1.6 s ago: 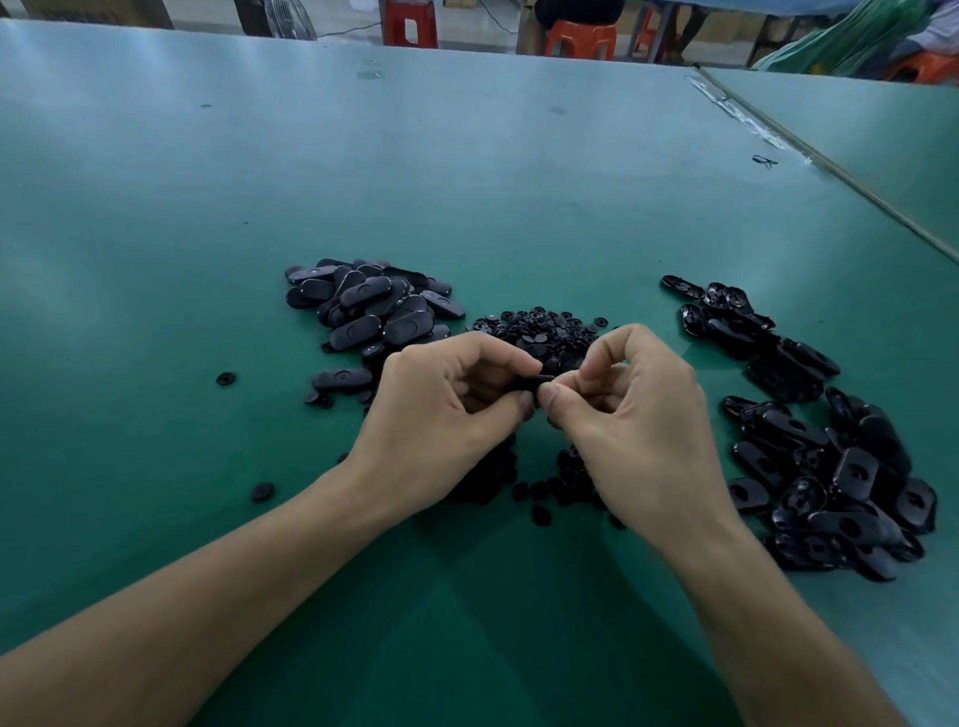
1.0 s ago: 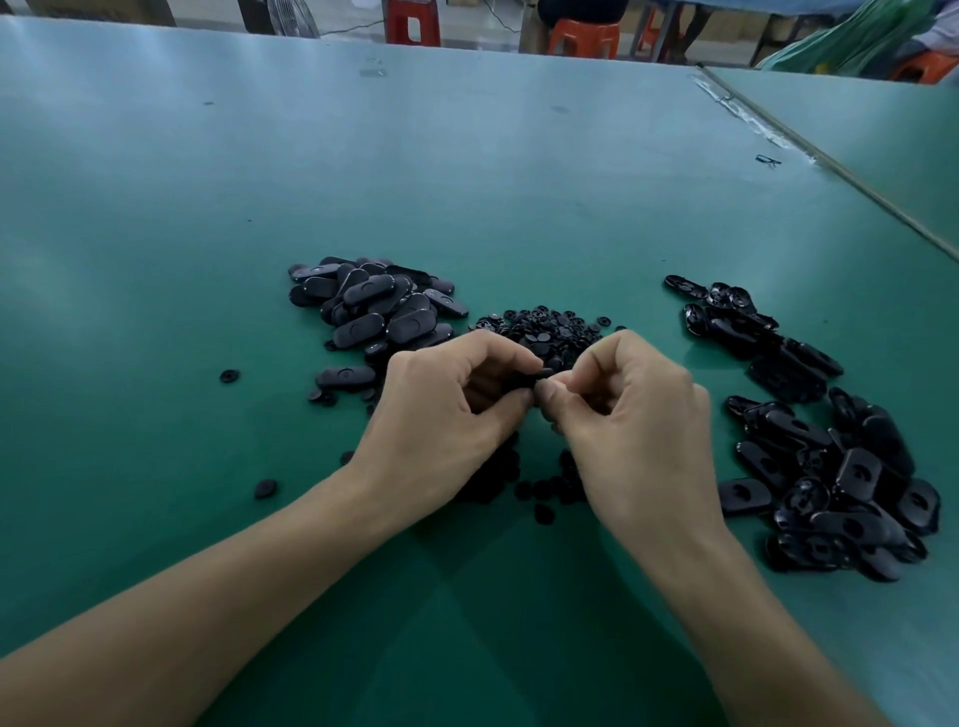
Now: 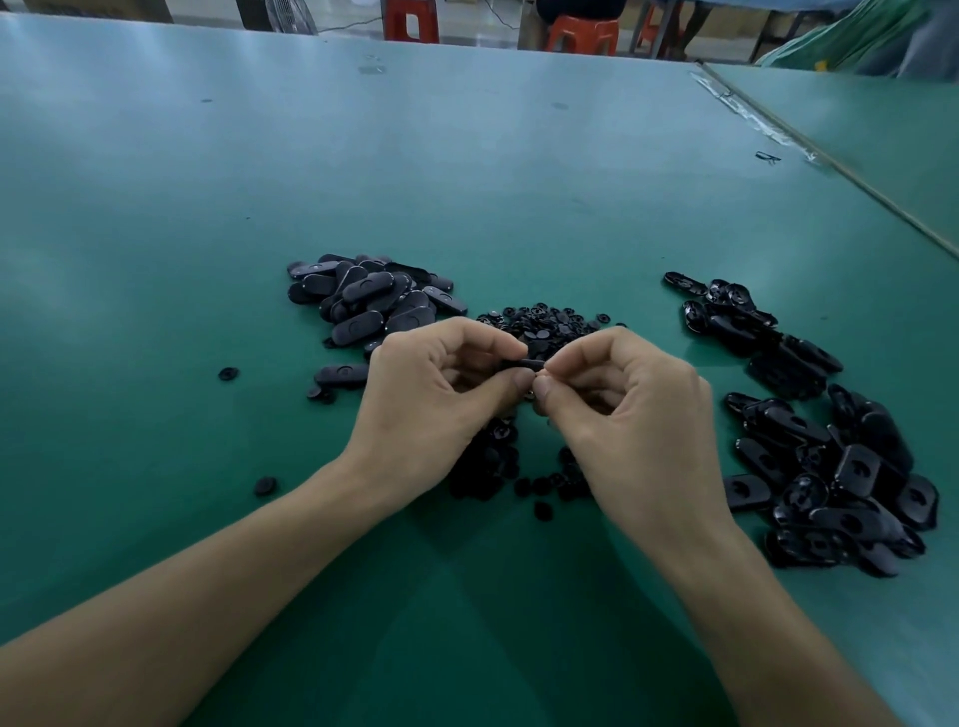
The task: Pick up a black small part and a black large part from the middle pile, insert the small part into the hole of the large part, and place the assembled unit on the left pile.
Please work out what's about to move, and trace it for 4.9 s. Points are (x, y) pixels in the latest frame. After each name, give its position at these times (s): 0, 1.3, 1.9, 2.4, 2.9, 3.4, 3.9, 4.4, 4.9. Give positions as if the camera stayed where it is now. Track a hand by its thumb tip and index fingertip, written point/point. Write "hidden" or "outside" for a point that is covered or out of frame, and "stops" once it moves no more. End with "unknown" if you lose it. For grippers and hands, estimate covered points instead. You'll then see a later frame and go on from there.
left hand: (535, 381)/(527, 354) (522, 377)/(518, 349) (500, 355)/(506, 327) (497, 358)/(503, 332) (509, 367)/(513, 342) (507, 367)/(510, 339) (511, 372)/(517, 343) (518, 381)/(524, 351) (505, 366)/(512, 336)
right hand: (533, 378)/(545, 381) (534, 385)/(534, 355) (551, 359)/(562, 330) (548, 365)/(559, 338) (550, 364)/(557, 349) (549, 373)/(549, 351) (534, 376)/(538, 369) (530, 379)/(536, 372) (570, 351)/(574, 339)

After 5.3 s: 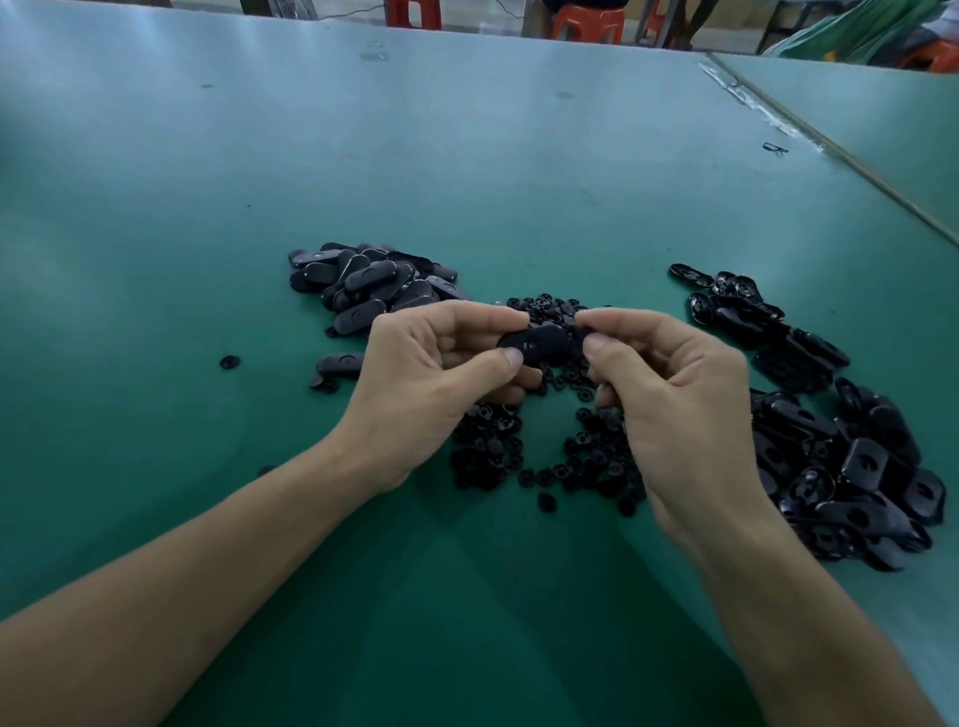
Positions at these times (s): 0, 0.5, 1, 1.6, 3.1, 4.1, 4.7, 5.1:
black oblong plastic shell: (533, 345) (533, 357) (532, 368) (536, 359) (403, 279) stops
black oblong plastic shell: hidden hidden hidden hidden hidden (692, 384) (678, 320) (547, 359)
left hand: (516, 357)/(526, 327) (529, 373)/(544, 342) (530, 376)/(549, 351) (527, 367)/(537, 350) (416, 253)/(411, 248) (492, 326)/(493, 333) (490, 302)/(495, 317) (541, 365)/(543, 350)
right hand: (586, 335)/(574, 324) (546, 366)/(543, 360) (541, 376)/(536, 366) (549, 369)/(549, 341) (725, 392)/(713, 368) (710, 356)/(691, 364) (681, 314)/(664, 310) (543, 380)/(549, 334)

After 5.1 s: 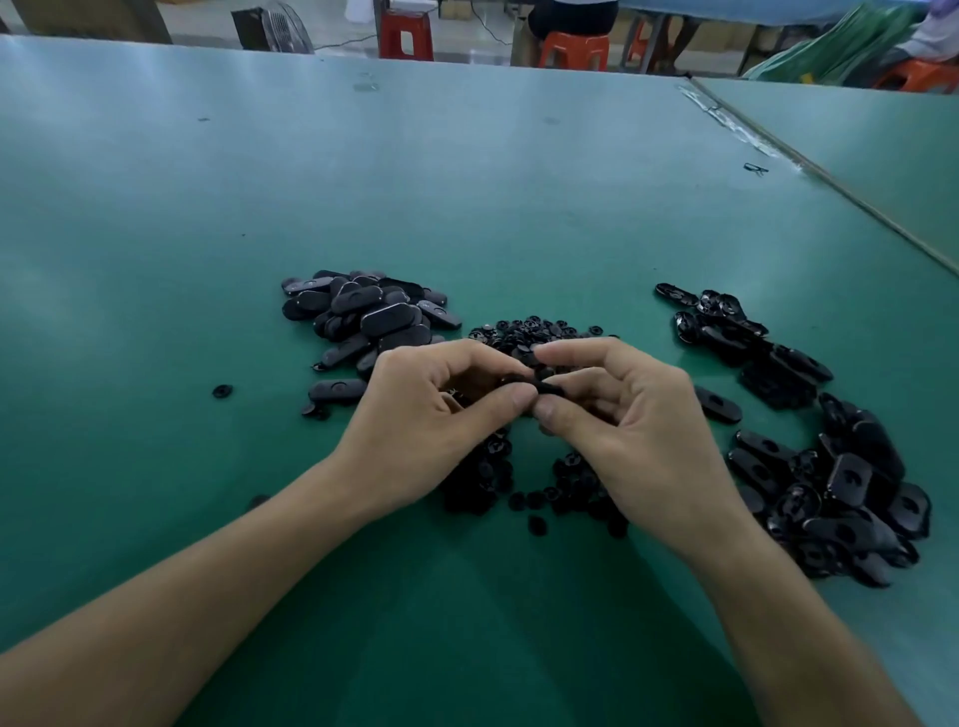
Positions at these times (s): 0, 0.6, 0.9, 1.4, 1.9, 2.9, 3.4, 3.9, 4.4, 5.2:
black oblong plastic shell: (532, 385) (519, 379) (507, 370) (486, 353) (496, 350) (506, 363) (509, 360) (518, 368) stops
small black round button: hidden hidden hidden hidden (530, 415) (545, 370) (547, 367) (552, 365) hidden hidden
left hand: (526, 392)/(529, 376) (515, 390)/(523, 353) (525, 379)/(521, 356) (493, 348)/(478, 330) (482, 336)/(480, 329) (493, 367)/(495, 333) (500, 367)/(496, 342) (506, 378)/(502, 352) (513, 392)/(513, 367) (505, 388)/(515, 362)
right hand: (529, 407)/(533, 362) (539, 386)/(546, 379) (550, 383)/(542, 370) (502, 423)/(491, 413) (531, 412)/(523, 403) (551, 373)/(542, 371) (537, 379)/(553, 362) (545, 376)/(547, 362) (529, 389)/(530, 382) (512, 389)/(505, 371)

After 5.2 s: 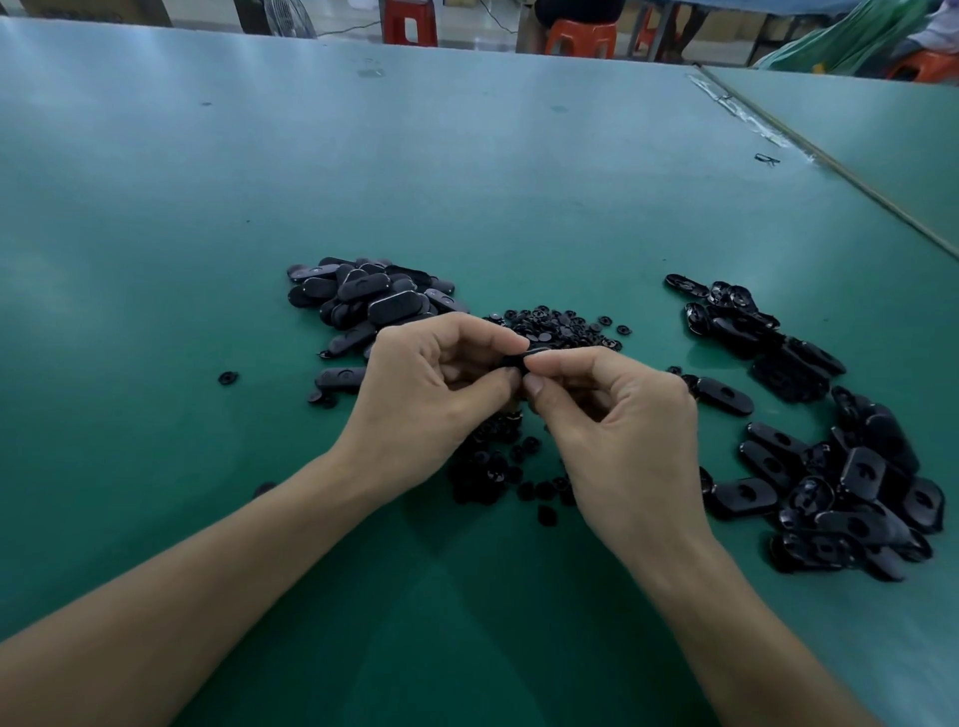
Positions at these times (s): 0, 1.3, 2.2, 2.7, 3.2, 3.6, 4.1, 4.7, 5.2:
black oblong plastic shell: (524, 360) (536, 381) (464, 285) (395, 305) stops
black oblong plastic shell: hidden hidden (681, 394) (673, 392) (684, 386) (684, 385) (564, 358) (545, 366) (522, 344)
left hand: (515, 377)/(526, 350) (535, 400)/(538, 363) (458, 290)/(449, 277) (411, 279)/(396, 248) (478, 318)/(486, 313) (424, 279)/(435, 273) (534, 362)/(534, 335) (522, 356)/(529, 343) (500, 345)/(505, 331)
right hand: (523, 377)/(517, 359) (545, 392)/(552, 389) (656, 389)/(663, 378) (677, 382)/(670, 399) (666, 378)/(674, 366) (670, 379)/(673, 374) (584, 369)/(565, 350) (552, 370)/(557, 368) (544, 402)/(540, 396)

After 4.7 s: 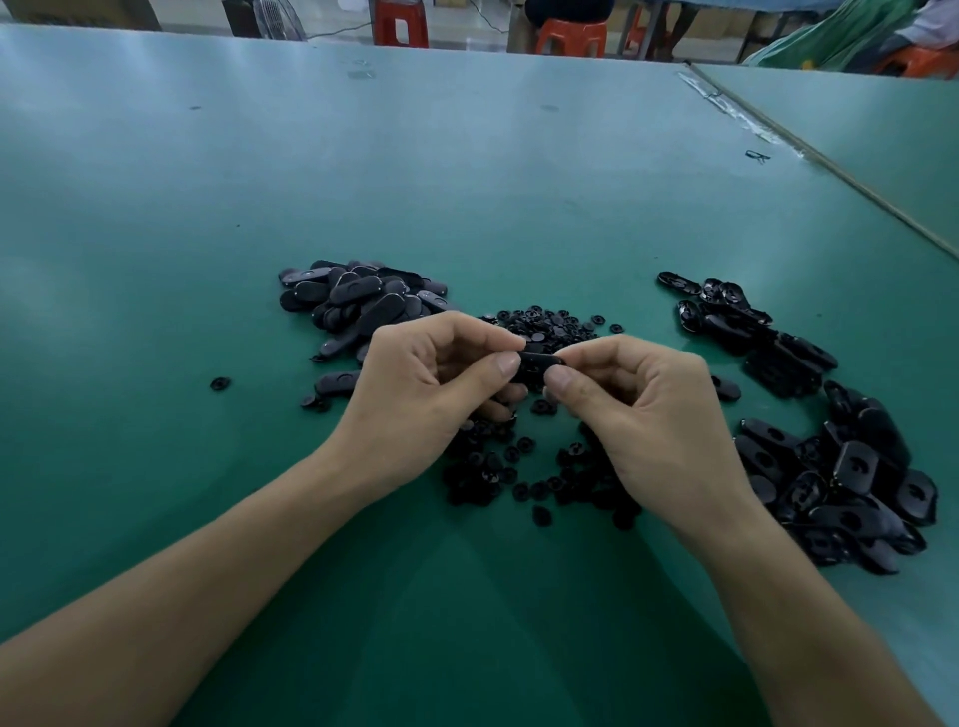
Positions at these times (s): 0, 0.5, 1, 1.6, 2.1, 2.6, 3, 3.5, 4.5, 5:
black oblong plastic shell: (535, 369) (512, 347) (524, 360) (519, 370) (516, 370) (518, 363) (522, 372) (525, 374) (423, 284) (406, 299)
black oblong plastic shell: (722, 388) (722, 388) (722, 388) (722, 388) (722, 388) (722, 388) (722, 388) (722, 388) (700, 381) (658, 347)
small black round button: hidden (538, 406) (552, 363) hidden hidden hidden hidden hidden hidden hidden
left hand: (514, 358)/(520, 345) (492, 347)/(497, 333) (502, 368)/(504, 353) (519, 382)/(519, 362) (523, 382)/(523, 361) (522, 377)/(525, 349) (527, 385)/(531, 352) (526, 389)/(533, 357) (412, 294)/(412, 267) (444, 308)/(439, 272)
right hand: (544, 371)/(549, 369) (538, 403)/(533, 397) (561, 362)/(558, 375) (526, 380)/(521, 372) (529, 378)/(528, 370) (537, 373)/(528, 337) (532, 386)/(530, 371) (536, 384)/(538, 384) (715, 402)/(695, 359) (655, 354)/(648, 315)

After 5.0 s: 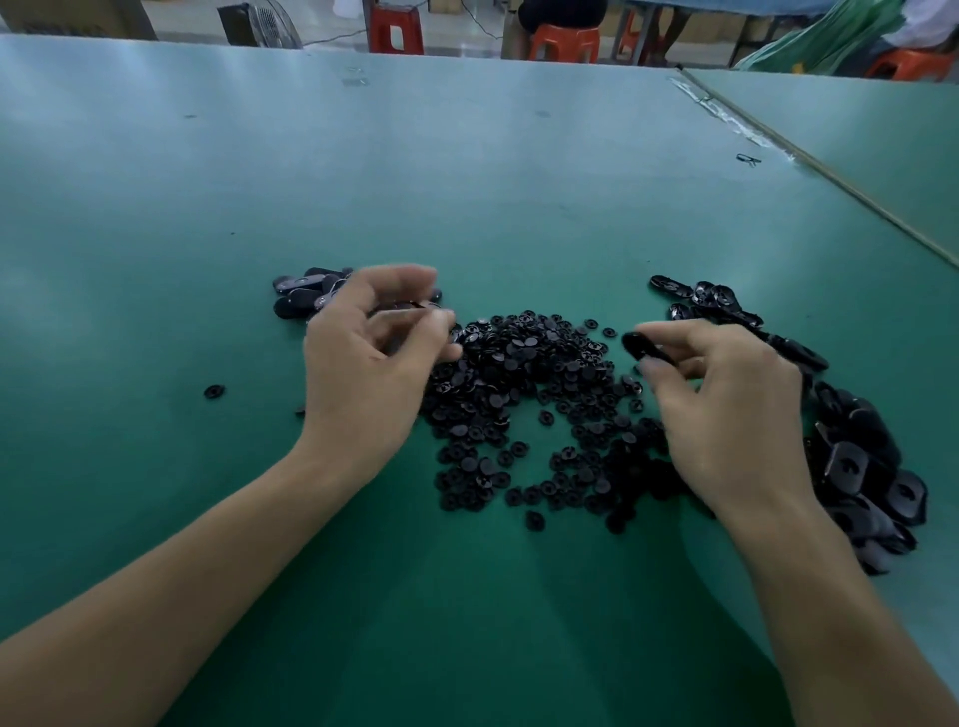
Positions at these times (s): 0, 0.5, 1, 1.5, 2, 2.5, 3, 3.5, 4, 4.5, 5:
black oblong plastic shell: (647, 351) (521, 372) (507, 363) (503, 355) (515, 367) (513, 370) (522, 382) (519, 380) (510, 379) (498, 373) (512, 374)
small black round button: hidden hidden (539, 390) (557, 371) (540, 362) hidden hidden hidden hidden hidden hidden
left hand: (437, 313)/(431, 278) (523, 378)/(522, 358) (493, 354)/(496, 335) (491, 358)/(494, 342) (499, 375)/(504, 357) (506, 386)/(508, 364) (516, 403)/(525, 376) (522, 398)/(531, 367) (524, 399)/(520, 368) (510, 387)/(510, 367) (520, 389)/(522, 358)
right hand: (646, 357)/(638, 319) (531, 389)/(537, 353) (535, 403)/(537, 387) (563, 364)/(555, 378) (545, 367)/(537, 356) (534, 378)/(526, 357) (531, 392)/(553, 380) (529, 383)/(567, 366) (526, 385)/(540, 397) (527, 387)/(519, 371) (526, 388)/(527, 371)

